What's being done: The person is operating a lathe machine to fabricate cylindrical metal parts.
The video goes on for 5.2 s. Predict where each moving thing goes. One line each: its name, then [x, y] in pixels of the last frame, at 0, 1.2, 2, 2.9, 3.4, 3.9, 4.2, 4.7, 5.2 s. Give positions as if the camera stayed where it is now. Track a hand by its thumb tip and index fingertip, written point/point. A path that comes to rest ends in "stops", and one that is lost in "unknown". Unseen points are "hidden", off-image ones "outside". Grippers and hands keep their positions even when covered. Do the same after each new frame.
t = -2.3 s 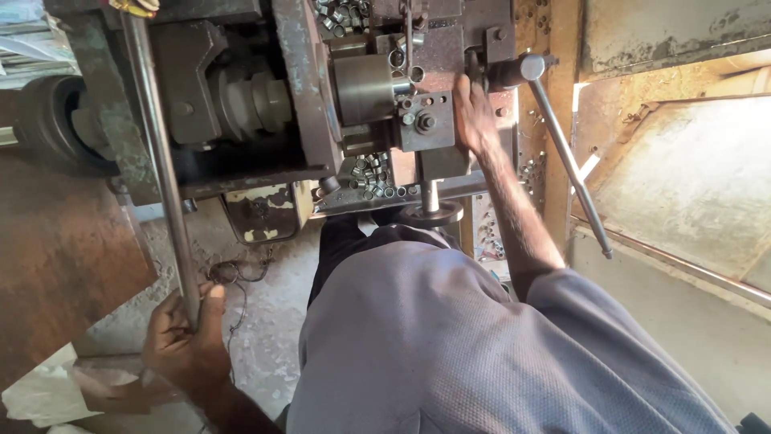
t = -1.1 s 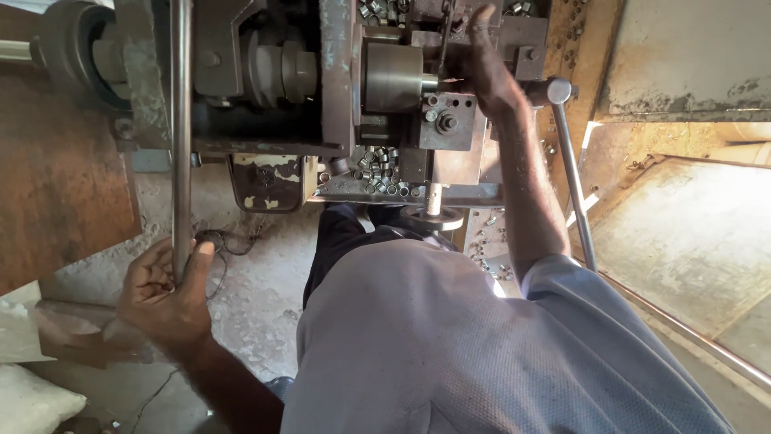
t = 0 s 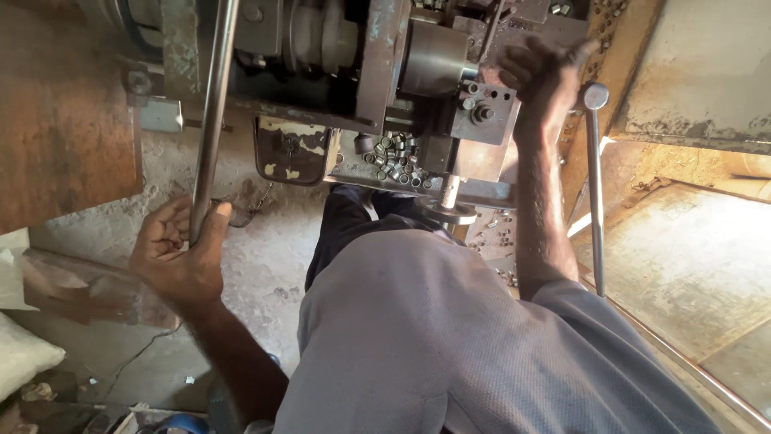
long steel collet lever: [217, 84] [197, 109] [205, 130] [188, 92] [182, 69] [197, 47] [212, 46] [256, 42] [199, 51]
steel carriage lever with round hub: [596, 193] [599, 150] [622, 171] [590, 144] [586, 144] [590, 150] [587, 160] [596, 190] [597, 192]
left hand: [218, 207]/[192, 201] [196, 184]/[185, 189] [209, 193]/[198, 183] [153, 209]/[147, 195] [56, 221]/[113, 211] [81, 208]/[107, 202] [150, 213]/[134, 203] [196, 208]/[169, 189] [42, 228]/[116, 228]
right hand: [580, 51]/[536, 36] [579, 194]/[587, 195] [606, 199]/[612, 207] [577, 194]/[595, 199] [569, 186]/[586, 192] [599, 186]/[617, 179] [582, 211]/[595, 209] [573, 118]/[598, 107] [489, 238]/[506, 231]

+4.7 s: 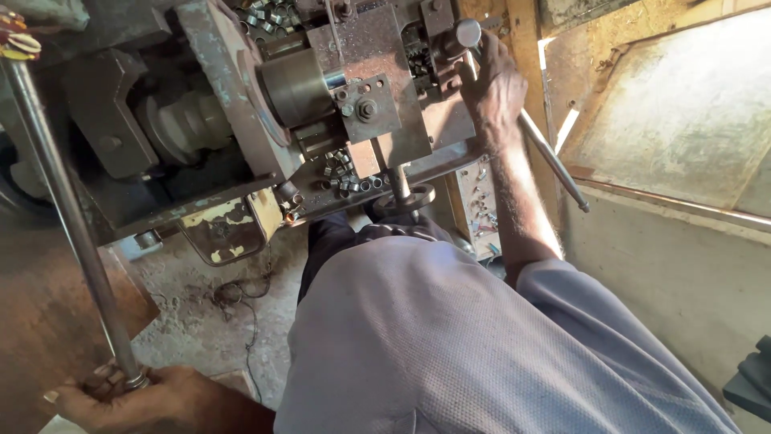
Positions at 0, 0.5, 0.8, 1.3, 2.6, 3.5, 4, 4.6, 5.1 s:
long steel collet lever: [72, 217] [71, 214] [74, 238] [40, 228] [51, 228] [28, 228] [18, 230] stops
metal cross-slide handwheel: [405, 201] [405, 201] [405, 201] [397, 204] [408, 206] [397, 203] [386, 203] stops
left hand: [97, 385]/[52, 395] [19, 433]/[79, 401] outside/[32, 413] outside/[2, 411] outside/[10, 406] outside outside outside outside
right hand: [464, 66]/[482, 43] [450, 211]/[466, 194] [437, 236]/[450, 210] [377, 212]/[376, 204] [381, 214]/[384, 207] [417, 219]/[407, 212] [386, 218]/[381, 228] [439, 182]/[439, 185] [439, 175]/[417, 203]

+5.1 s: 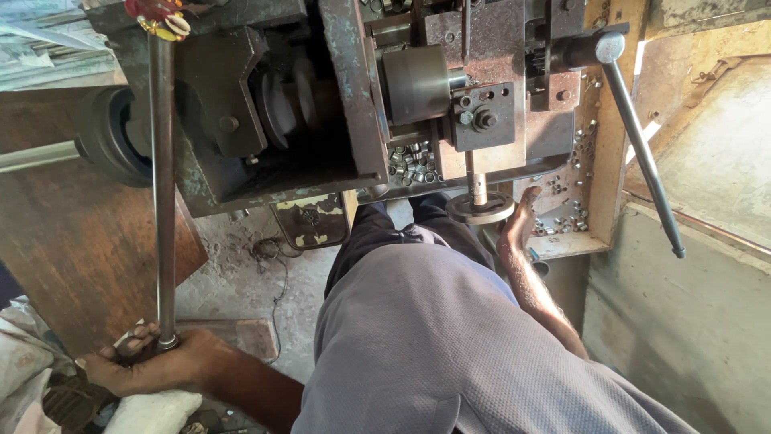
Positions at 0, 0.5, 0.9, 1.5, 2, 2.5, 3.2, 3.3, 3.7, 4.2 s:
long steel collet lever: [164, 190] [164, 186] [167, 185] [180, 188] [169, 193] [171, 187] [170, 187] [167, 183] [174, 185] [167, 185]
left hand: [83, 366]/[119, 350] [81, 365]/[120, 349] [87, 369]/[121, 350] [122, 362]/[114, 352] [113, 360]/[95, 346] [117, 352]/[99, 347] [86, 369]/[123, 352] [85, 368]/[123, 353] [117, 362]/[135, 354] [115, 355]/[92, 354]
right hand: [541, 189]/[507, 211] [504, 206]/[483, 213] [490, 217]/[482, 212] [459, 220]/[461, 210] [455, 229]/[465, 212] [537, 195]/[514, 193] [466, 209]/[458, 213] [444, 214]/[449, 222] [470, 234]/[465, 230] [487, 225]/[479, 216]

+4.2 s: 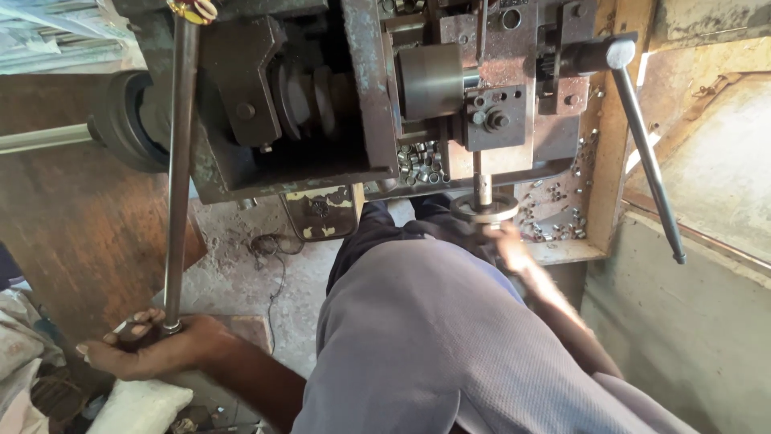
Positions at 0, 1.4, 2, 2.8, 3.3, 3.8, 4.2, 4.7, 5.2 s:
long steel collet lever: [179, 174] [194, 176] [199, 177] [174, 177] [179, 177] [181, 172] [174, 174] [174, 169] [178, 168]
left hand: [121, 341]/[98, 339] [111, 352]/[110, 342] [156, 317]/[114, 329] [65, 355]/[114, 341] [71, 346]/[114, 336] stops
right hand: [489, 229]/[481, 220] [529, 198]/[510, 211] [472, 228]/[470, 233] [487, 203]/[475, 206] [537, 194]/[505, 201] [476, 214]/[464, 213] [493, 228]/[480, 222] [470, 221]/[455, 210] [476, 218]/[473, 224]

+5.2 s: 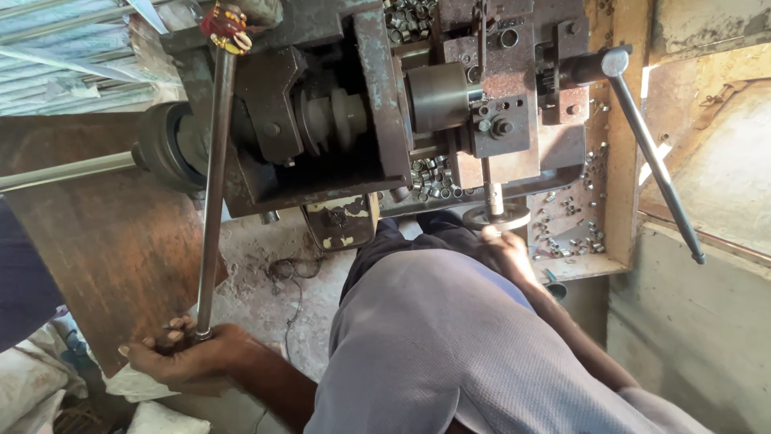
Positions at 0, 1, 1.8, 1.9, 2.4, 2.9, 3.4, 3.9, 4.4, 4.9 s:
left hand: [122, 350]/[154, 345] [128, 351]/[160, 344] [137, 357]/[164, 348] [122, 358]/[152, 350] [121, 355]/[153, 344] [124, 354]/[154, 346] [126, 351]/[157, 343] [139, 347]/[160, 340] [112, 355]/[147, 348] [115, 353]/[145, 346]
right hand: [488, 230]/[486, 237] [490, 229]/[478, 232] [479, 243]/[476, 241] [473, 243]/[469, 243] [489, 230]/[481, 241] [539, 204]/[513, 213] [478, 225]/[472, 230] [479, 238]/[480, 232] [494, 240]/[486, 236] [529, 211]/[508, 222]

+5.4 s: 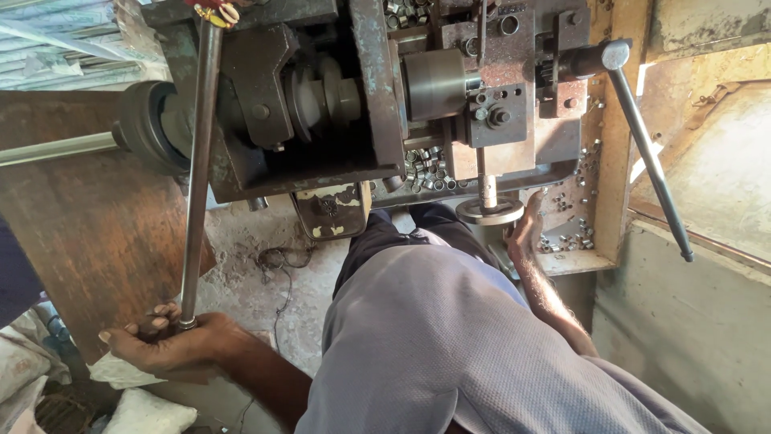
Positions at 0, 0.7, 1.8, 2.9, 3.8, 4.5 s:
right hand: [543, 194]/[506, 208] [504, 227]/[495, 224] [503, 216]/[492, 227] [469, 223]/[462, 217] [500, 227]/[492, 223] [539, 197]/[511, 208]

